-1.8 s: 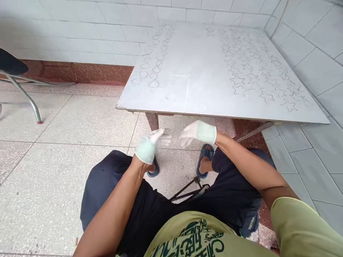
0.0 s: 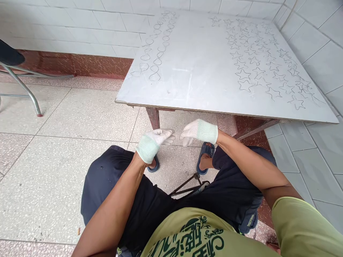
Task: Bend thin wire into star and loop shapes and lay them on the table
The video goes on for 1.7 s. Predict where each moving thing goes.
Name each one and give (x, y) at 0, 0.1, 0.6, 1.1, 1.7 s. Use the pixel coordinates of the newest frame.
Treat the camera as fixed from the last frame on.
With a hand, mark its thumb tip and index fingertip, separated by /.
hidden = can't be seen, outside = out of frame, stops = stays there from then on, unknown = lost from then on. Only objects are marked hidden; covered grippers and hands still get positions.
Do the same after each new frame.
thin metal wire: (177, 136) (177, 136) (178, 133) (184, 122) (189, 126)
left hand: (175, 130)/(173, 133) (177, 134)/(174, 134) (174, 133)/(171, 132) (160, 118)/(163, 127) (173, 127)/(174, 125)
right hand: (174, 140)/(177, 142) (174, 142)/(178, 144) (178, 136)/(183, 139) (185, 129)/(190, 133) (195, 124)/(199, 129)

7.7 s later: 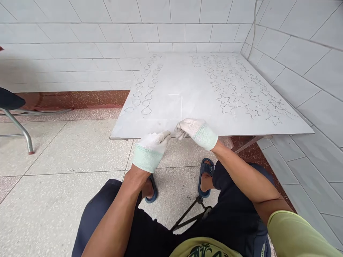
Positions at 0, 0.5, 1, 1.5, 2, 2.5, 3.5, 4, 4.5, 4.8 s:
thin metal wire: (173, 133) (163, 129) (160, 139) (144, 137) (132, 134) (135, 155) (152, 162) (158, 162) (156, 168) (157, 165)
left hand: (169, 136)/(172, 139) (158, 133)/(163, 135) (150, 129)/(155, 134) (129, 124)/(132, 127) (114, 121)/(114, 126) (167, 137)/(169, 134) (168, 135)/(169, 140) unknown
right hand: (177, 125)/(175, 131) (174, 127)/(170, 131) (173, 144)/(175, 147) (183, 148)/(192, 154) (174, 154)/(185, 158) (170, 134)/(186, 143) (176, 132)/(175, 138) (169, 133)/(164, 126) (169, 133)/(174, 144) (168, 132)/(178, 142)

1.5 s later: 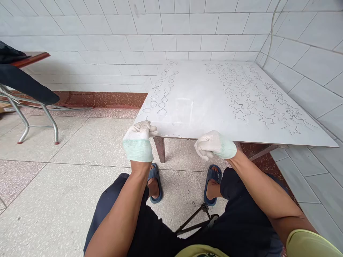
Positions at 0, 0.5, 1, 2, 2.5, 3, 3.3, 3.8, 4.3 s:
thin metal wire: (161, 135) (152, 131) (154, 150) (167, 159) (171, 160) (170, 165) (171, 162) (176, 163) (171, 164)
left hand: (149, 122)/(151, 125) (137, 118)/(137, 123) (182, 136)/(184, 134) (183, 134)/(183, 140) unknown
right hand: (196, 149)/(205, 156) (187, 153)/(198, 158) (186, 134)/(200, 144) (190, 132)/(189, 139) (183, 133)/(179, 127) (184, 133)/(187, 144) (183, 132)/(191, 143) (183, 132)/(189, 140) unknown

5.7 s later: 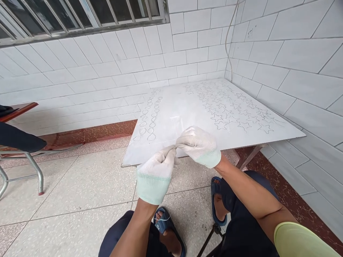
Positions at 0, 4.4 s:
thin metal wire: (171, 178) (191, 196)
left hand: (171, 149)/(177, 152) (182, 161)/(186, 159)
right hand: (176, 143)/(174, 150) (182, 153)/(183, 159)

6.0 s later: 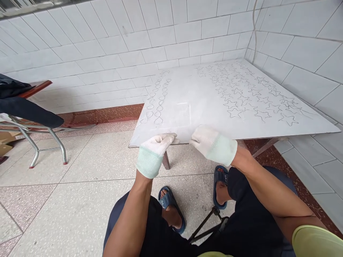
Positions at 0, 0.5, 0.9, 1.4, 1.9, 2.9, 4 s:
left hand: (173, 135)/(175, 139) (178, 141)/(178, 148) (177, 144)/(177, 151) (177, 145)/(178, 151) (177, 145)/(177, 150) (179, 139)/(183, 151) (173, 135)/(178, 139)
right hand: (190, 140)/(194, 145) (189, 141)/(186, 144) (188, 144)/(180, 144) (185, 143)/(187, 145) (184, 142)/(185, 148) (182, 139)/(184, 146) (182, 139)/(182, 145)

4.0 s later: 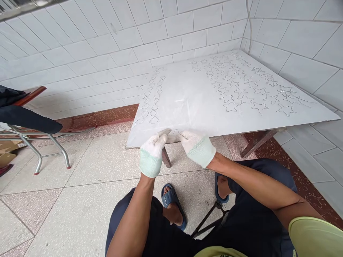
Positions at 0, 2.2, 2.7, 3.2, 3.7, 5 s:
thin metal wire: (175, 134) (177, 138) (176, 137) (177, 139) (174, 138) (177, 142)
left hand: (167, 134)/(174, 137) (177, 134)/(178, 151) (175, 133)/(174, 152) (176, 132)/(175, 153) (167, 131)/(176, 149) (179, 136)/(177, 149)
right hand: (178, 137)/(178, 143) (175, 138)/(179, 149) (177, 141)/(176, 146) (175, 146)/(176, 151) (176, 138)/(176, 148) (179, 148)/(180, 152)

